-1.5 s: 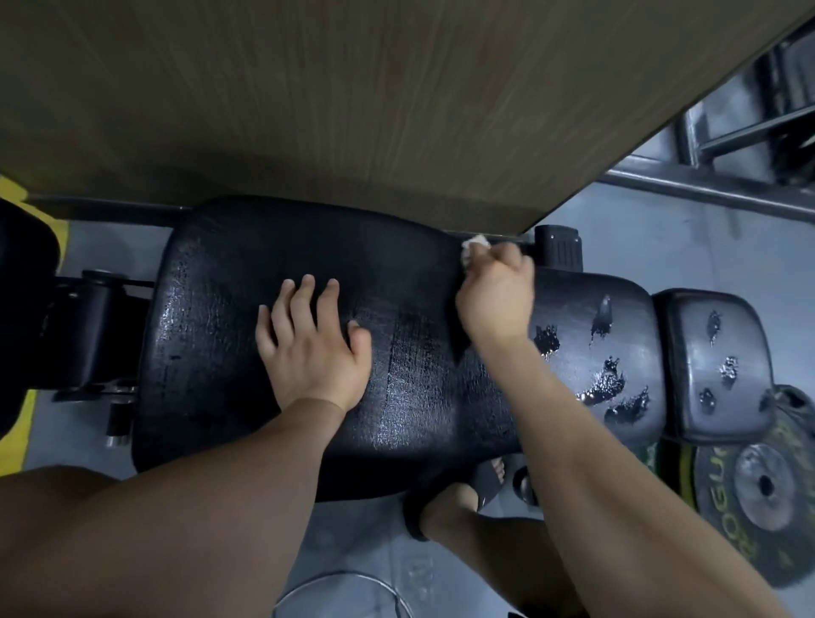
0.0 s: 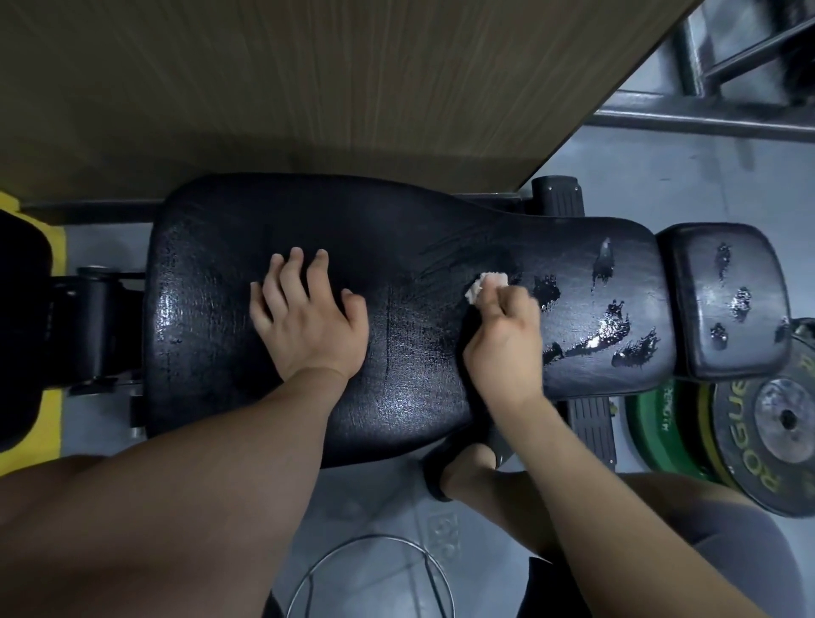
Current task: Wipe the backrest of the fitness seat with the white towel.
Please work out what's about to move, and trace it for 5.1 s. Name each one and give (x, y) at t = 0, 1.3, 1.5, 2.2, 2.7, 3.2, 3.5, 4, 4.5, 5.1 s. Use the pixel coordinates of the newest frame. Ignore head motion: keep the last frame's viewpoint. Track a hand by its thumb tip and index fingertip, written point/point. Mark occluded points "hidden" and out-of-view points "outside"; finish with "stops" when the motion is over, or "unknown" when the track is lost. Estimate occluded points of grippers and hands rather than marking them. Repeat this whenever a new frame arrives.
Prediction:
small white towel: (485, 285) (390, 299) (463, 232) (398, 238) (413, 224) (406, 295) (409, 294) (415, 342) (407, 362) (443, 376)
right hand: (502, 323)/(499, 283) (418, 327)/(392, 293) (481, 258)/(468, 232) (421, 249)/(397, 228) (436, 238)/(415, 217) (432, 314)/(408, 286) (440, 309)/(408, 287) (446, 356)/(411, 338) (421, 378)/(405, 362) (479, 393)/(442, 369)

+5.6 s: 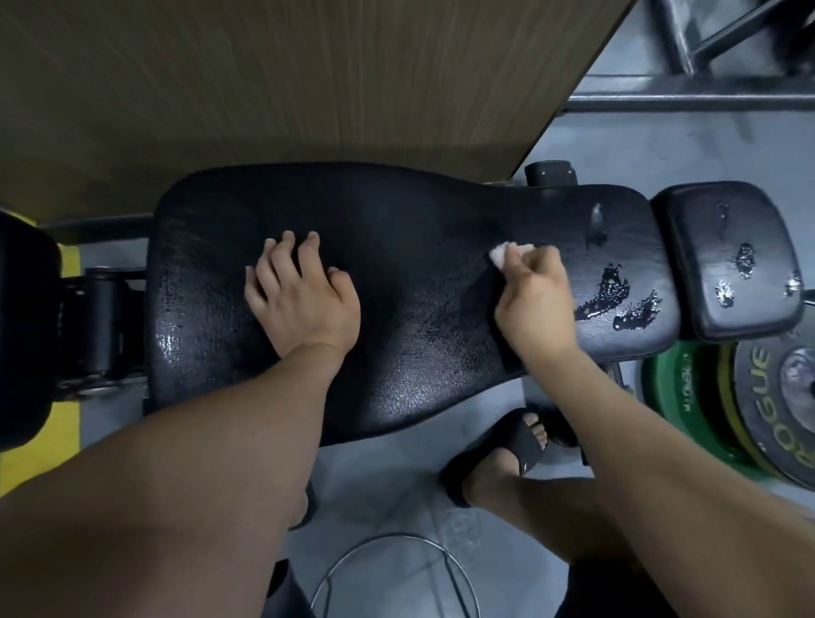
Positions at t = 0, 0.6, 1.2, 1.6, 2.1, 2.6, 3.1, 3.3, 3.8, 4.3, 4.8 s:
small white towel: (507, 254) (419, 263) (446, 183) (432, 167) (407, 163) (423, 154) (413, 144) (420, 163) (430, 168) hidden hidden
right hand: (522, 273)/(512, 250) (438, 276)/(423, 258) (455, 214)/(455, 190) (447, 172)/(429, 175) (401, 154)/(406, 170) (442, 162)/(418, 147) (407, 161)/(403, 165) (427, 168)/(405, 158) (435, 182)/(441, 169) (329, 142)/(346, 166) (417, 154)/(430, 175)

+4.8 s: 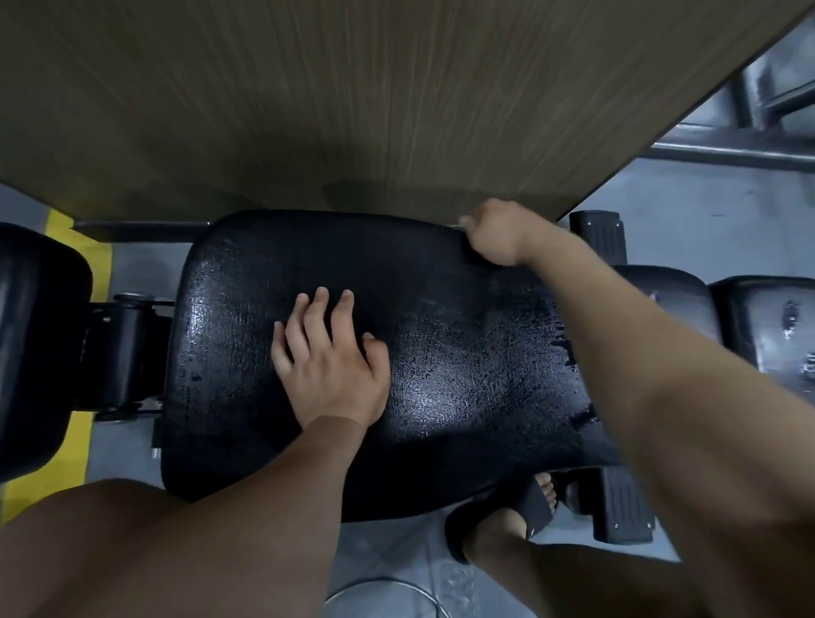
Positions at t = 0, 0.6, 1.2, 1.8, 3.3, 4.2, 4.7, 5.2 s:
small white towel: hidden hidden (530, 253) (578, 252) (443, 351) (533, 452) (569, 519) (539, 486)
left hand: (362, 335)/(339, 295) (363, 336)/(339, 296) (363, 335)/(338, 296) (363, 335)/(338, 296) (361, 335)/(340, 298) (403, 380)/(393, 330) (447, 484)/(459, 415) (436, 501)/(459, 425)
right hand: (466, 216)/(476, 235) (503, 233)/(509, 256) (548, 258)/(544, 255) (593, 271)/(590, 253) (461, 415)/(433, 358) (532, 496)/(519, 473) (551, 527)/(563, 516) (538, 476)/(556, 491)

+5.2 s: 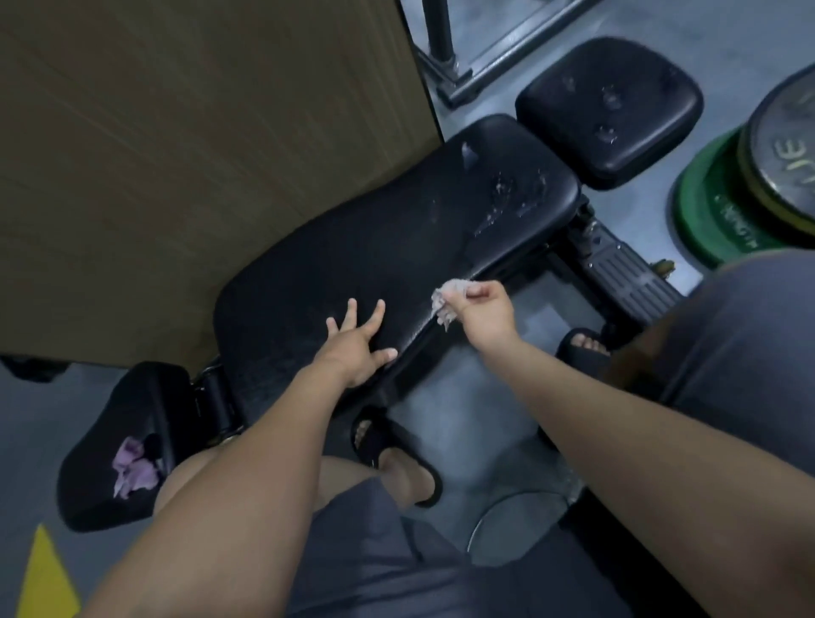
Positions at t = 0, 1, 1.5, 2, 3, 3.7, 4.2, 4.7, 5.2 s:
small white towel: (450, 299) (405, 343) (431, 322) (404, 362) (504, 248) (515, 241) (528, 234) (540, 223) (569, 205)
left hand: (393, 351)/(381, 300) (377, 356)/(381, 306) (370, 357)/(381, 307) (370, 356)/(380, 305) (435, 304)/(416, 251) stops
right hand: (440, 292)/(468, 296) (405, 329)/(417, 348) (428, 311)/(435, 322) (399, 355)/(403, 360) (506, 235)/(506, 241) (516, 229)/(515, 238) (536, 216)/(548, 231) (557, 204)/(566, 217) (582, 193)/(584, 204)

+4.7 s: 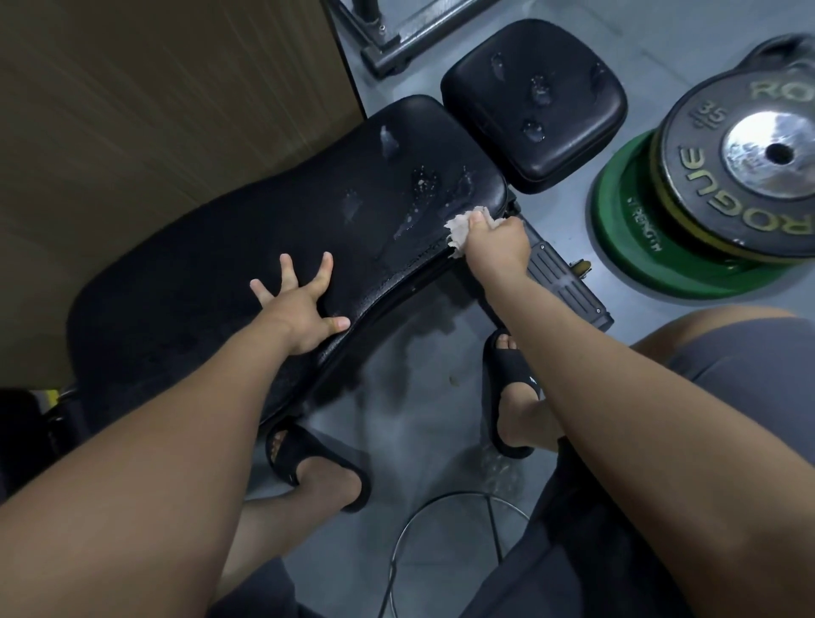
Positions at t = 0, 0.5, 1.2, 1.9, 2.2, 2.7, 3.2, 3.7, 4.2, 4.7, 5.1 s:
small white towel: (465, 229) (494, 211) (484, 234) (472, 239) (482, 231) (463, 217) (450, 199) (446, 193) (427, 208) (376, 246) (352, 262)
right hand: (482, 210)/(492, 223) (508, 200)/(510, 211) (496, 233)/(481, 233) (477, 241)/(468, 225) (492, 234)/(489, 239) (471, 228)/(471, 231) (467, 225)/(462, 211) (465, 216)/(455, 196) (448, 235)/(437, 216) (402, 270)/(376, 244) (382, 288)/(349, 265)

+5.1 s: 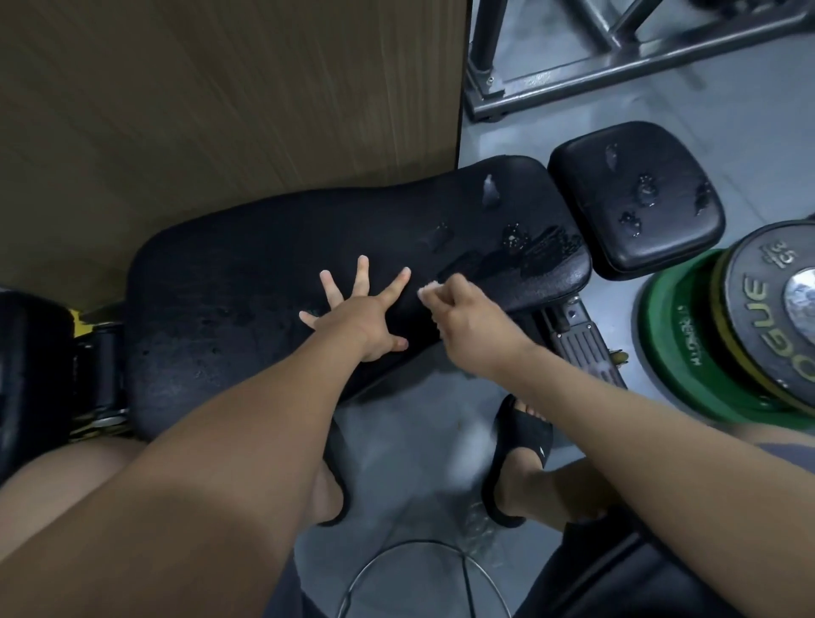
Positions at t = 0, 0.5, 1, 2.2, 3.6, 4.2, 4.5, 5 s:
small white towel: (429, 292) (450, 269) (436, 246) (413, 226) (406, 312) (407, 213) (379, 218) (380, 217)
left hand: (406, 345)/(407, 269) (407, 336)/(385, 273) (367, 296)/(349, 260) (364, 301)/(349, 263) (356, 298)/(348, 262) stops
right hand: (449, 325)/(425, 294) (464, 298)/(448, 266) (452, 275)/(439, 249) (438, 245)/(416, 224) (438, 322)/(401, 312) (437, 232)/(407, 209) (408, 238)/(378, 215) (392, 205)/(377, 204)

